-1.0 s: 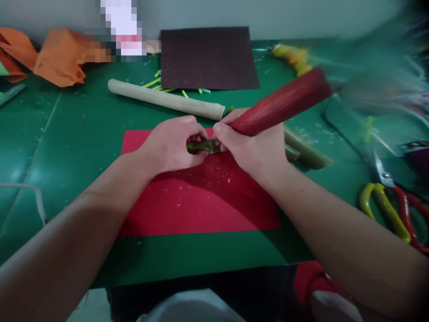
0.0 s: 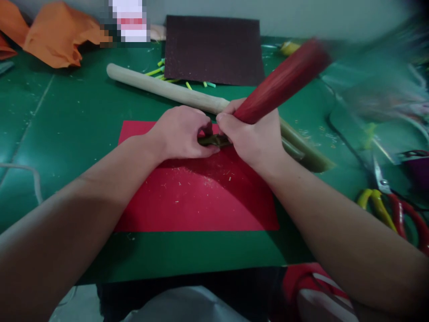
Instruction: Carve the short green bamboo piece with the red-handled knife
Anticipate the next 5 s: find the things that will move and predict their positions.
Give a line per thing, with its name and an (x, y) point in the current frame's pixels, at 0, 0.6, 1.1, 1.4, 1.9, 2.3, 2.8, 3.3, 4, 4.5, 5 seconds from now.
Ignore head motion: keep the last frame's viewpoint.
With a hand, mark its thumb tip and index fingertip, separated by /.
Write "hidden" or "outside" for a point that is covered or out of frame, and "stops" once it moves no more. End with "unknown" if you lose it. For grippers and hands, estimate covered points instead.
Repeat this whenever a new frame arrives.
red-handled carving knife: (273, 91) (272, 93) (270, 103) (273, 104) (277, 102) (270, 107) (278, 107) (277, 104) (277, 100) stops
left hand: (218, 147)/(196, 139) (217, 147)/(198, 140) (216, 147)/(199, 141) (216, 147)/(198, 142) (217, 147)/(199, 143) (216, 146)/(201, 143) (216, 146)/(204, 144) (212, 148)/(200, 138) stops
right hand: (212, 112)/(230, 125) (217, 120)/(224, 127) (218, 119)/(226, 127) (218, 121)/(226, 130) (218, 124)/(227, 135) (216, 126)/(226, 139) (221, 124)/(228, 137) (219, 120)/(226, 131) (216, 122)/(227, 134) (212, 119)/(227, 135) (216, 121)/(227, 135)

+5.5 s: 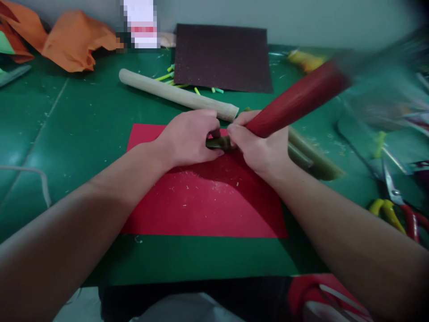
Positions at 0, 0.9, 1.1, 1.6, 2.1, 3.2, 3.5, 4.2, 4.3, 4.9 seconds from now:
red-handled carving knife: (287, 106) (299, 108) (286, 108) (292, 109) (300, 108) (289, 111) (300, 114) (297, 108) (285, 113) (287, 110)
right hand: (221, 121)/(236, 140) (225, 117)/(237, 134) (220, 123)/(235, 139) (223, 121)/(236, 136) (230, 125)/(238, 135) (224, 125)/(238, 136) (229, 119)/(238, 132) (223, 122)/(237, 135) stops

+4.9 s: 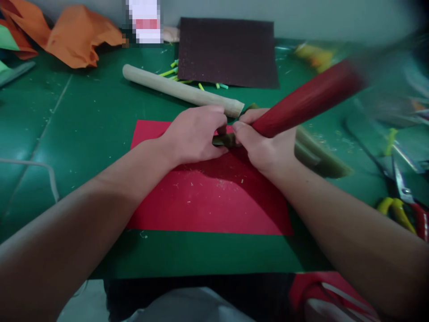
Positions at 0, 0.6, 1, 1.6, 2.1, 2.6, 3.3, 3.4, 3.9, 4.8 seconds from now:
red-handled carving knife: (297, 105) (297, 109) (298, 105) (297, 112) (308, 106) (301, 101) (319, 111) (317, 109) (297, 120) (310, 114)
short green bamboo piece: (227, 140) (227, 140) (227, 141) (227, 140) (228, 141) (229, 141) (232, 147) stops
left hand: (224, 146)/(216, 140) (224, 146)/(216, 140) (224, 147)/(215, 140) (224, 146)/(216, 140) (225, 149)/(215, 139) (224, 149)/(217, 139) (227, 154)/(220, 145) stops
right hand: (228, 119)/(242, 134) (231, 115)/(243, 129) (232, 121)/(242, 131) (232, 117)/(244, 130) (233, 116)/(245, 128) (234, 117)/(244, 129) (239, 118)/(252, 136) (238, 119)/(251, 137) (231, 131)/(246, 145) (235, 127)/(248, 142)

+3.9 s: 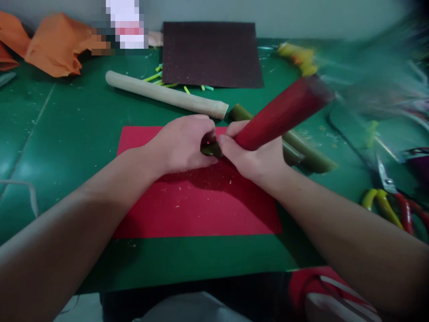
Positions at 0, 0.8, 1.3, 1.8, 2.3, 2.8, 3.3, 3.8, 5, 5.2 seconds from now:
red-handled carving knife: (275, 119) (287, 113) (286, 114) (279, 118) (312, 107) (293, 112) (272, 111) (166, 64) (141, 78) (137, 80)
short green bamboo piece: (214, 149) (216, 148) (216, 148) (216, 149) (220, 146) (210, 150) (210, 149) (210, 148) (206, 151) (203, 152)
left hand: (216, 156)/(206, 147) (215, 156)/(205, 147) (214, 156)/(206, 146) (215, 156)/(206, 148) (211, 154)/(203, 146) (198, 146)/(196, 143) (265, 132)/(242, 133) (176, 52)/(189, 78) unknown
right hand: (214, 132)/(229, 145) (218, 128)/(232, 143) (220, 124)/(233, 139) (218, 129)/(232, 143) (230, 116)/(238, 136) (214, 116)/(226, 139) (208, 122)/(221, 134) (211, 109)/(212, 117) (211, 157)/(213, 143) (208, 158)/(205, 146)

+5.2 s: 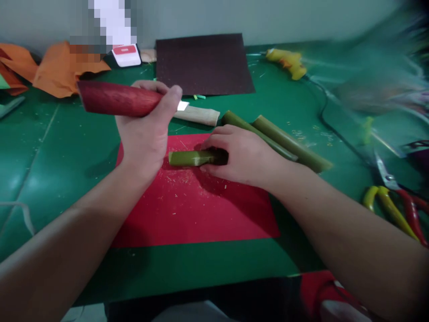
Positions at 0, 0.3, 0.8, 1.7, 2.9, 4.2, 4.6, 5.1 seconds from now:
red-handled carving knife: (129, 100) (117, 105) (105, 138) (123, 126) (127, 119) (126, 120) (125, 117) (122, 116)
short green bamboo piece: (198, 158) (188, 160) (178, 159) (180, 158) (179, 159) (183, 156) stops
left hand: (177, 74)/(163, 98) (151, 77)/(165, 103) (144, 116)/(159, 136) (170, 123)/(165, 144) (169, 131)/(163, 148) (171, 129)/(168, 144) (171, 131)/(163, 149) (172, 127)/(165, 144)
right hand: (203, 164)/(200, 153) (189, 165)/(192, 157) (180, 165)/(186, 160) (177, 162)/(181, 159) (177, 163)/(180, 160) (180, 160)/(185, 157) stops

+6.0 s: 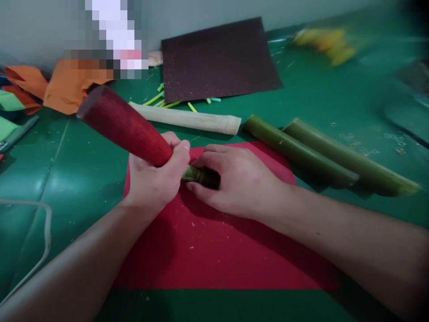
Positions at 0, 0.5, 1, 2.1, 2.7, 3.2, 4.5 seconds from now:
red-handled carving knife: (132, 131) (128, 131) (114, 122) (150, 137) (152, 150) (147, 160) (137, 167)
short green bamboo piece: (196, 174) (194, 175) (191, 174) (194, 204) (195, 205) (206, 198) (203, 200)
left hand: (184, 146)/(178, 166) (183, 146)/(177, 166) (178, 141)/(168, 169) (204, 158)/(190, 185) (206, 176)/(192, 197) (202, 185)/(188, 204) (204, 177)/(195, 198)
right hand: (191, 181)/(195, 176) (192, 181)/(198, 177) (193, 183)/(197, 175) (196, 211)/(192, 189) (194, 212)/(191, 192) (194, 211)/(201, 193) (193, 209)/(198, 190)

